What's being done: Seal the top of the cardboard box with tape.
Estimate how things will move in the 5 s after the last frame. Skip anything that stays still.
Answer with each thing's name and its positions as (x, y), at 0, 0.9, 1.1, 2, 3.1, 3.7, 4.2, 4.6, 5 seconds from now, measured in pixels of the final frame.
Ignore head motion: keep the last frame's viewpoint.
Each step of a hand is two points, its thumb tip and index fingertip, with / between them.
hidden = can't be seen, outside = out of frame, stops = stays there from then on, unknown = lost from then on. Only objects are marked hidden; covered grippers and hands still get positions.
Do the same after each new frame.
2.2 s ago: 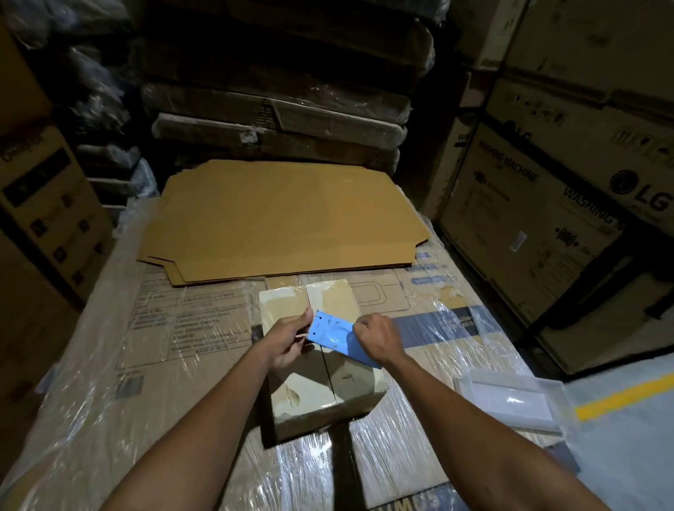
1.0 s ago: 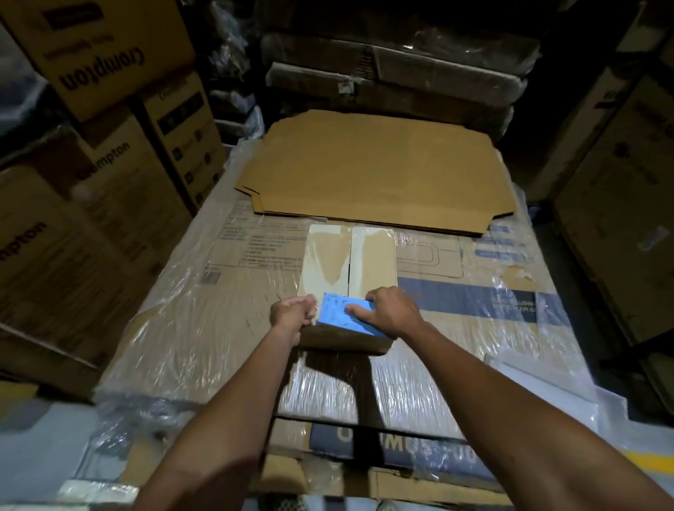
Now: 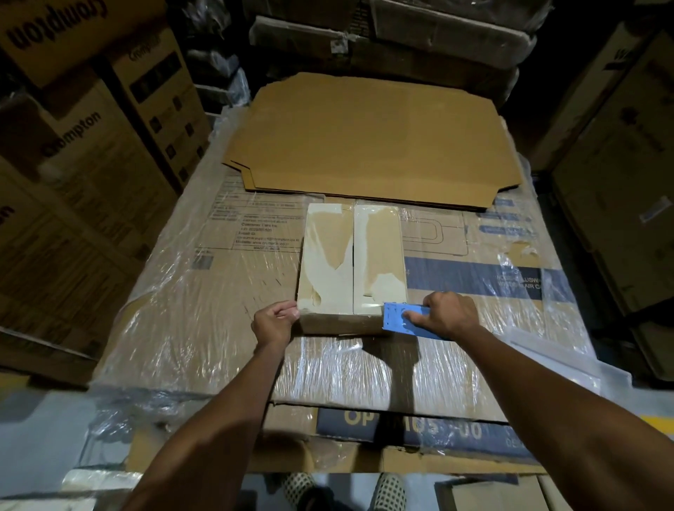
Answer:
blue tape dispenser: (411, 320) (411, 315) (430, 319) (439, 320) (418, 327) stops
left hand: (297, 316)/(292, 305) (342, 291)/(305, 285) (343, 291)/(307, 284) (349, 292)/(307, 283) (336, 311)/(329, 273) (336, 317)/(304, 275) (323, 281)/(298, 275) (318, 270)/(299, 278) (312, 273)/(298, 282)
right hand: (404, 311)/(428, 310) (406, 307)/(428, 309) (429, 311)/(449, 315) (441, 319)/(453, 326) (361, 321)/(358, 310) (392, 339)/(387, 319) (377, 292)/(409, 281) (400, 273)/(409, 285) (388, 274)/(393, 287)

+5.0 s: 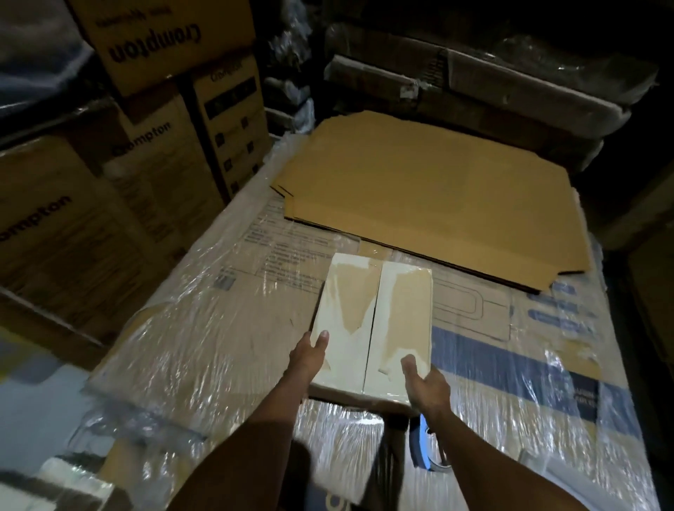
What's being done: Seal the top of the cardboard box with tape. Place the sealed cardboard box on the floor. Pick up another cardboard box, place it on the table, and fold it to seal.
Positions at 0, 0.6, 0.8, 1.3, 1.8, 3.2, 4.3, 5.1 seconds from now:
small white and tan cardboard box: (374, 329) (153, 382) (29, 459) outside outside outside hidden hidden
left hand: (323, 330)/(308, 332) (105, 422)/(109, 419) outside/(6, 508) outside outside outside outside outside
right hand: (407, 353)/(410, 366) (192, 388)/(222, 382) (77, 455)/(115, 439) outside outside outside outside outside

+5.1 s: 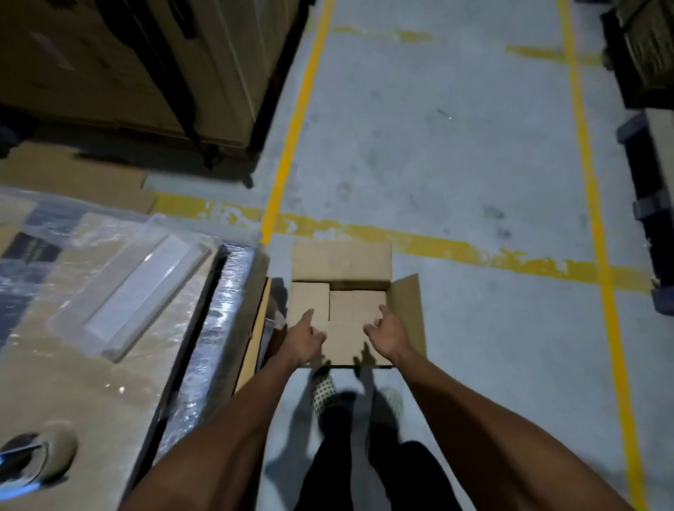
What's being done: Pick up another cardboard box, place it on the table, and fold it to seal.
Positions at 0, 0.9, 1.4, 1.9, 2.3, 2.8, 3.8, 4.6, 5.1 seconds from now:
brown cardboard box with flaps: (348, 311) (346, 311) (345, 311) (347, 315) (348, 318) (347, 317) (369, 242) outside outside
left hand: (324, 331)/(313, 307) (347, 322)/(339, 325) (331, 335)/(333, 330) (330, 347)/(339, 331) (328, 345)/(323, 342) (302, 330)/(303, 323) (287, 269)/(289, 259) outside outside
right hand: (368, 325)/(382, 306) (368, 322)/(376, 319) (392, 331)/(395, 328) (395, 354)/(398, 335) (394, 370)/(399, 345) (398, 347)/(405, 348) (473, 232)/(470, 245) (196, 313)/(219, 308) outside

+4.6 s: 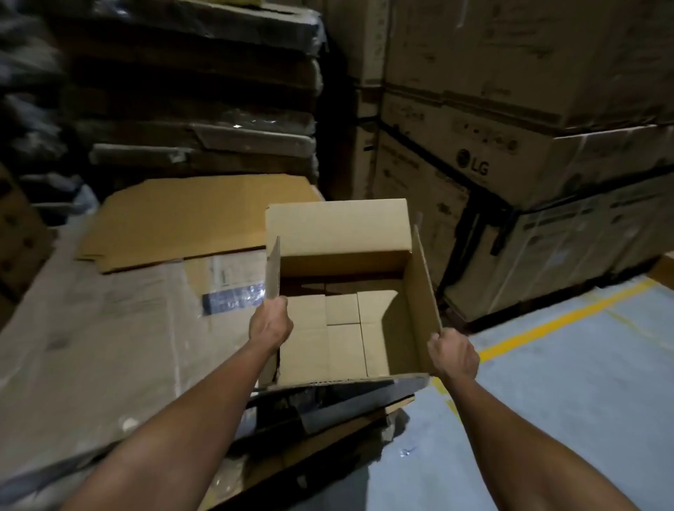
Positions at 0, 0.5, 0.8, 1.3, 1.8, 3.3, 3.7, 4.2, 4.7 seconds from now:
brown cardboard box with flaps: (343, 316) (168, 338) (142, 328) (153, 311) (158, 316) (168, 302) (170, 302) (172, 302) (169, 307)
left hand: (267, 320)/(275, 309) (80, 361)/(90, 347) (53, 349)/(61, 338) (91, 312)/(102, 307) (140, 310)/(123, 285) (201, 281)/(204, 304) (199, 275)/(203, 307) (148, 289)/(150, 288) (113, 281)/(99, 281)
right hand: (432, 333)/(434, 343) (266, 321)/(269, 328) (231, 311)/(236, 318) (219, 305)/(223, 307) (203, 329)/(227, 328) (239, 307)/(245, 306) (230, 290)/(248, 300) (219, 304)/(236, 296) (227, 298)/(240, 292)

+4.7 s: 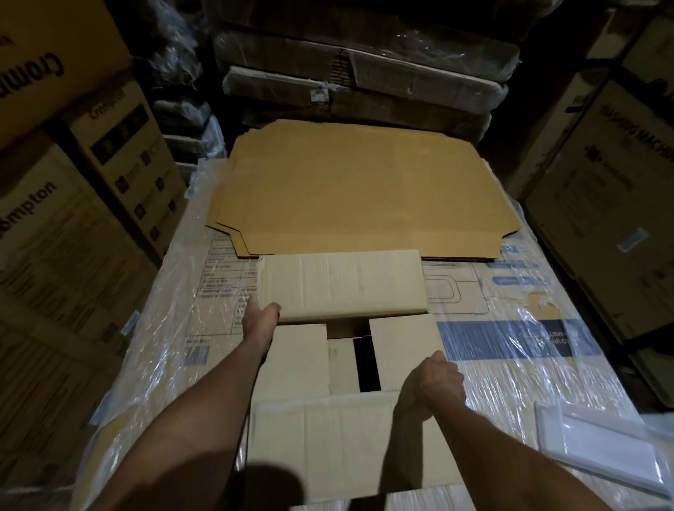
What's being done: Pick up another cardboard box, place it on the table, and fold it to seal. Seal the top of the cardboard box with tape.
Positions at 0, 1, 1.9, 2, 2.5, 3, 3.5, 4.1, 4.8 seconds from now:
blue tape dispenser: (474, 432) (474, 432) (474, 432) (474, 432) (474, 432) (465, 413) (465, 416) (496, 379) (401, 336)
brown cardboard box with flaps: (345, 369) (349, 399) (352, 392) (353, 391) (360, 387) (359, 393) stops
left hand: (276, 307)/(256, 296) (252, 364)/(258, 352) (296, 361)/(280, 337) (298, 362)/(281, 339) (308, 361)/(289, 340) (451, 382)/(430, 345) (456, 383)/(433, 346) (441, 358)/(426, 344) (368, 309)/(378, 319)
right hand: (426, 376)/(440, 365) (456, 363)/(464, 359) (410, 381)/(441, 362) (409, 380)/(442, 362) (472, 398)/(469, 404) (454, 423)/(460, 426) (467, 425)/(464, 425) (499, 379)/(507, 393) (410, 336)/(413, 342)

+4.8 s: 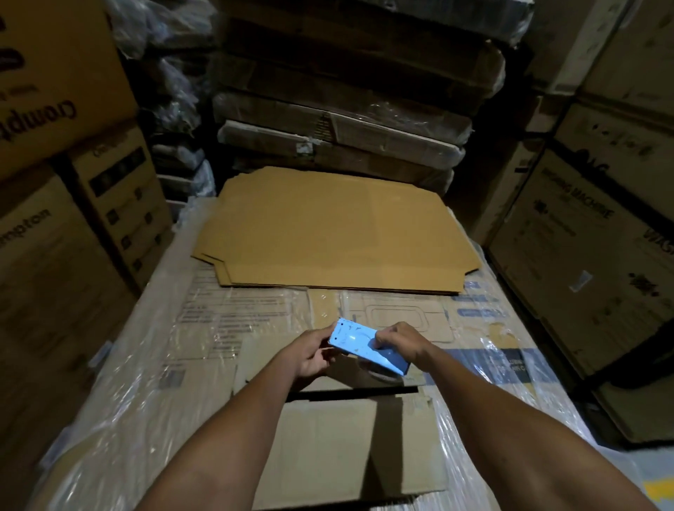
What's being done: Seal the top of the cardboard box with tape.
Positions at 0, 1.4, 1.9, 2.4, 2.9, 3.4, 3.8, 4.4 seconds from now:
blue tape dispenser: (366, 348) (274, 388) (281, 390) (277, 388) (283, 388) (328, 386) (356, 387) (361, 389)
left hand: (339, 326)/(348, 335) (205, 405)/(206, 408) (216, 408)/(216, 415) (234, 407)/(226, 417) (248, 373)/(234, 370) (245, 374)/(232, 365) (280, 382)/(249, 364) (328, 421)/(313, 391)
right hand: (374, 346)/(378, 354) (279, 379)/(302, 371) (286, 384)/(311, 370) (285, 387)/(308, 373) (287, 385)/(309, 373) (325, 384)/(341, 373) (348, 387)/(370, 380) (352, 383)/(369, 371)

